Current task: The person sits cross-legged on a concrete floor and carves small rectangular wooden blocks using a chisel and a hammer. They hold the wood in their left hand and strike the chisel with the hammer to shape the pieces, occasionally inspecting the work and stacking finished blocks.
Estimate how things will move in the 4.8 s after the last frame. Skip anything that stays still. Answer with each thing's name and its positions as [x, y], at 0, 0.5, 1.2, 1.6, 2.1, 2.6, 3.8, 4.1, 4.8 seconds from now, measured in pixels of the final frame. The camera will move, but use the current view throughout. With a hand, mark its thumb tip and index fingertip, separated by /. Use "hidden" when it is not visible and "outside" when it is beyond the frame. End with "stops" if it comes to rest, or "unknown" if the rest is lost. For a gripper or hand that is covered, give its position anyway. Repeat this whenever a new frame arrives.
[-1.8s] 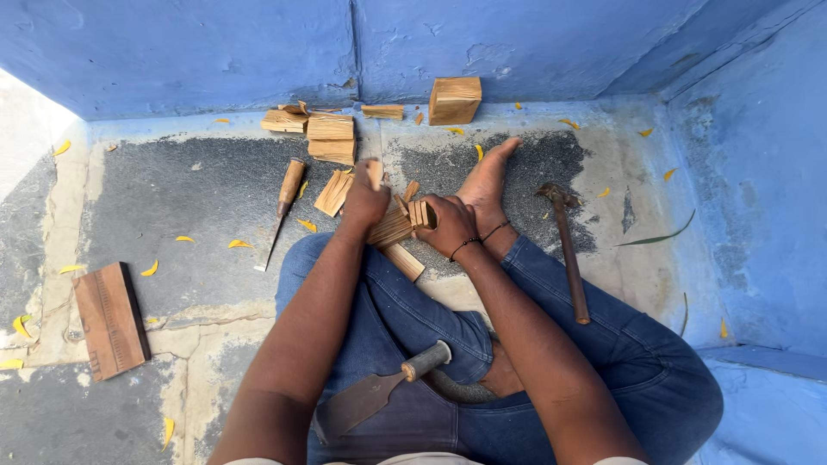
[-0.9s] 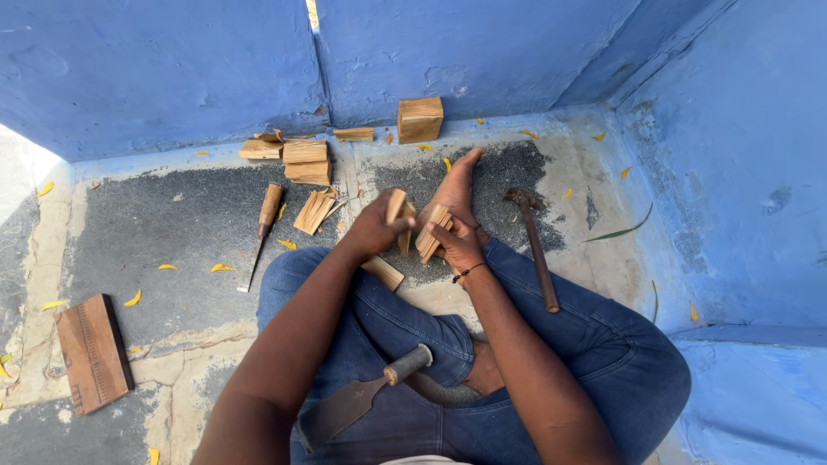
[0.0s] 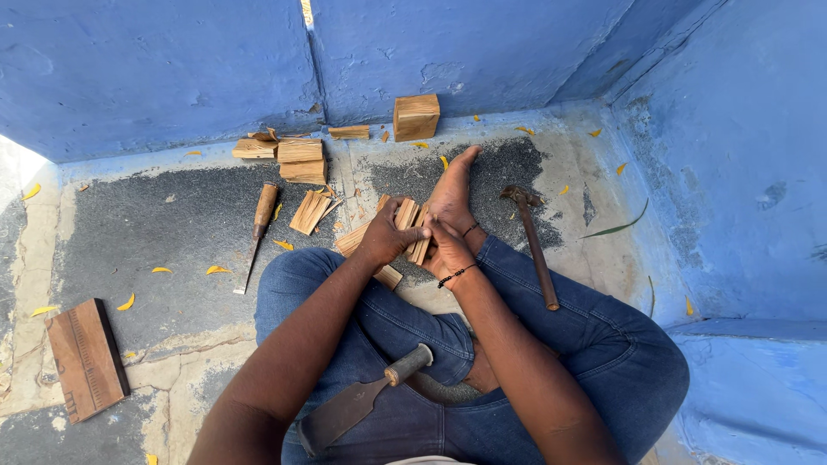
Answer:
stack of split wood pieces: [413, 226] [425, 239] [442, 231] [424, 219] [429, 229] [429, 239] [510, 158] stops
stack of split wood pieces: [350, 240] [350, 240] [350, 240] [350, 240] [350, 240] [350, 240] [378, 235] [372, 232] [380, 224]
left hand: [430, 232]/[409, 203] [438, 242]/[419, 205] [429, 220]/[426, 200] [436, 241]/[417, 210] [429, 257]/[425, 215] [419, 260]/[409, 213] [385, 212]/[368, 182] [379, 256]/[362, 220] [389, 230]/[376, 211]
right hand: [434, 216]/[419, 218] [429, 226]/[422, 222] [432, 221]/[430, 208] [460, 206]/[433, 204] [425, 247]/[431, 212] [420, 255]/[435, 223] [498, 170]/[532, 135] [501, 176]/[524, 148] [524, 203]/[532, 181]

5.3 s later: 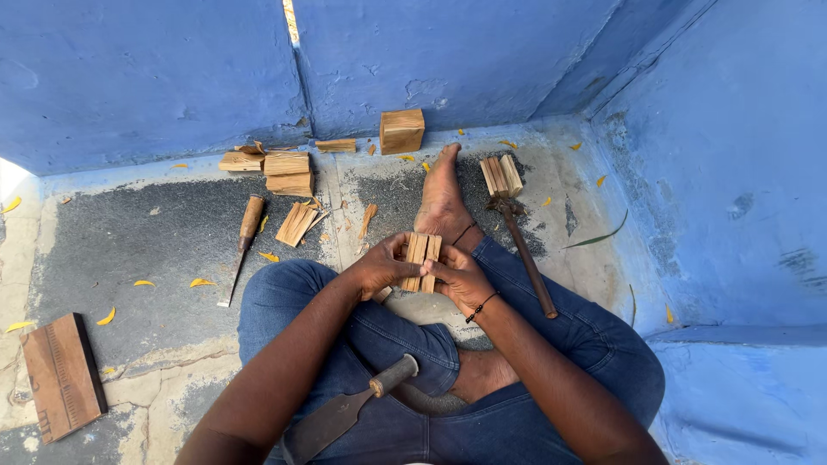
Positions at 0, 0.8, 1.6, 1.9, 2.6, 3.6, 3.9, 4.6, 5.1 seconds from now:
stack of split wood pieces: [421, 262] [463, 239] [444, 254] [448, 253] [453, 257] [456, 247] [456, 249] [542, 229] [549, 163]
small split wooden block: hidden [413, 246] [420, 252] [427, 256] [417, 256] [409, 234] [410, 232] [400, 233] [411, 235]
left hand: [426, 269]/[421, 239] [421, 249]/[419, 223] [431, 269]/[430, 241] [435, 272]/[438, 242] [425, 259]/[433, 238] [416, 249]/[408, 208] [418, 244]/[409, 205] [407, 245]/[402, 214] [411, 248]/[412, 214]
right hand: [429, 261]/[426, 250] [474, 233]/[460, 224] [435, 257]/[439, 241] [436, 261]/[438, 248] [450, 254]/[450, 239] [439, 258]/[448, 234] [439, 264]/[452, 234] [531, 225]/[531, 216] [540, 177]/[561, 168]

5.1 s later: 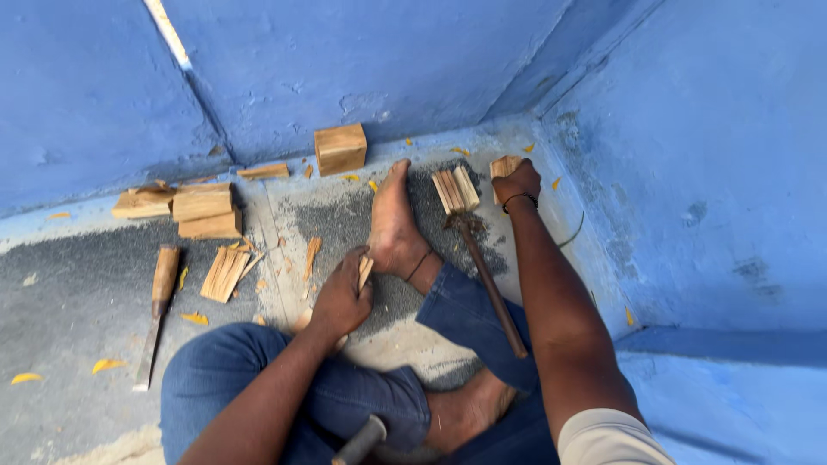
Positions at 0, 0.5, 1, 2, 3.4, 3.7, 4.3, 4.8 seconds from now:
stack of split wood pieces: [505, 168] [469, 168] [476, 168] [484, 181] stops
small split wooden block: [364, 270] [370, 272] [363, 268] [377, 290] [394, 298] [397, 295] [395, 301] [390, 299]
left hand: [366, 285]/[363, 246] [373, 287]/[372, 247] [376, 274]/[365, 246] [369, 275]/[388, 271] [395, 301]/[403, 275] [371, 274]/[388, 274] [395, 308]/[395, 280] [386, 292]/[387, 275]
right hand: [497, 182]/[518, 170] [437, 193]/[482, 165] [445, 192]/[495, 156] [373, 317]/[379, 325] [402, 297]/[408, 275] [416, 275]/[422, 266] [413, 282]/[409, 271] [407, 281]/[392, 282]

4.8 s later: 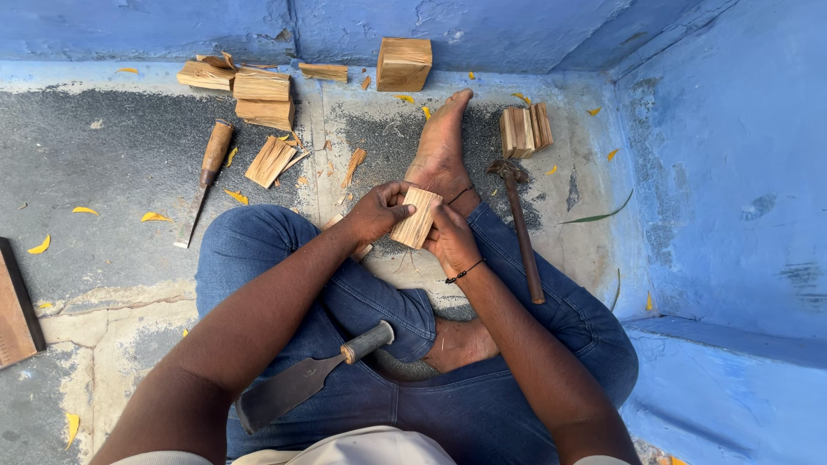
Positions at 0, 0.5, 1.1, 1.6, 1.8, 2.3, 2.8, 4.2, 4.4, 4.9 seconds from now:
small split wooden block: [415, 217] [414, 206] [353, 149] [377, 167] [376, 167] [360, 158] [352, 161] stops
wide chisel with grey handle: [323, 366] [323, 366] [323, 366] [327, 365] [337, 359] [407, 248] [399, 250] [389, 256] stops
left hand: [413, 208]/[418, 193] [425, 208]/[428, 199] [371, 155]/[346, 124] [355, 128]/[381, 136] [351, 131]/[385, 140] [336, 126]/[360, 123] [328, 136]/[341, 128] [324, 138]/[342, 132] [325, 137]/[343, 131] [337, 140]/[341, 134]
right hand: [436, 203]/[420, 202] [408, 230]/[420, 196] [367, 266]/[353, 230] [349, 358]/[348, 321] [355, 377]/[361, 346] [418, 299]/[417, 270] [401, 300]/[401, 266] [389, 306]/[396, 260] stops

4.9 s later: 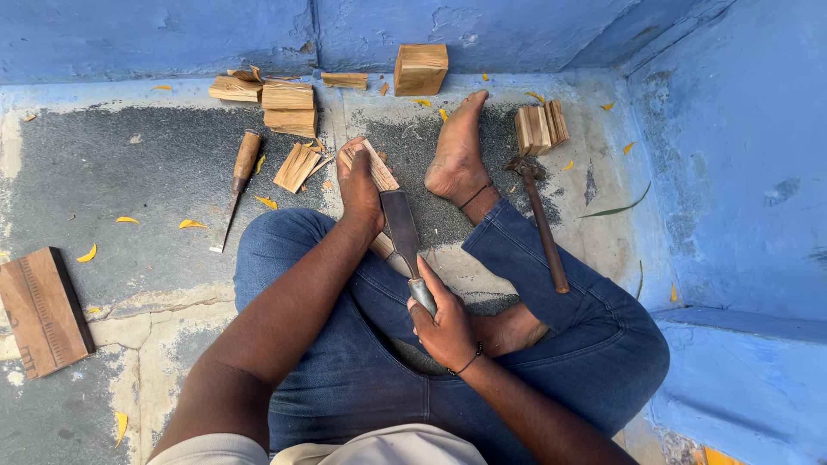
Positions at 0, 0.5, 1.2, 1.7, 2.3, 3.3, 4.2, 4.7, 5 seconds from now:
small split wooden block: [376, 168] [383, 168] [398, 193] [406, 199] [423, 217] [442, 224] [437, 230] [440, 223] [436, 221]
wide chisel with grey handle: [408, 256] [416, 259] [453, 273] [477, 232] [486, 215] [477, 183] [470, 208] [477, 210] [470, 207]
left hand: [360, 145]/[363, 140] [371, 141]/[387, 141] [404, 200]/[390, 183] [411, 230]/[405, 187] [422, 224]/[424, 192] [433, 247]/[437, 210] [436, 245]/[441, 208] [435, 238]/[436, 202] [430, 240]/[435, 207]
right hand: [411, 305]/[418, 257] [423, 306]/[429, 258] [471, 313]/[457, 276] [471, 245]/[470, 226] [478, 216]/[483, 199] [466, 168]/[470, 169] [452, 193]/[463, 193] [457, 195]/[470, 195] [452, 199]/[463, 197]

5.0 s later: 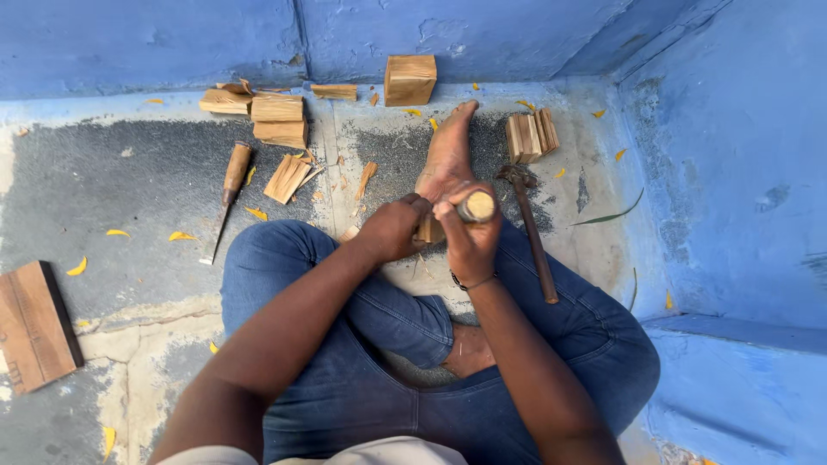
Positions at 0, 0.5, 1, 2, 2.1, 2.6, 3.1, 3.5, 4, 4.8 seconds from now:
wide chisel with grey handle: [460, 213] [449, 215] [458, 212] [463, 214] [461, 208] [461, 221] [465, 224] [471, 236] [464, 231] [442, 231]
left hand: [422, 246]/[426, 213] [413, 240]/[427, 216] [415, 243]/[435, 217] [425, 245]/[430, 211] [428, 244]/[432, 213] [432, 221]/[438, 224] [427, 216]/[431, 217] [430, 219]/[432, 220] [427, 213]/[428, 211] [420, 215]/[422, 218]
right hand: [441, 206]/[451, 204] [433, 206]/[443, 203] [443, 201]/[453, 201] [469, 224]/[451, 209] [479, 210]/[448, 205] [465, 204]/[451, 214] [473, 214]/[454, 224] [483, 230]/[463, 234] [472, 228]/[450, 232] [449, 225]/[430, 228]

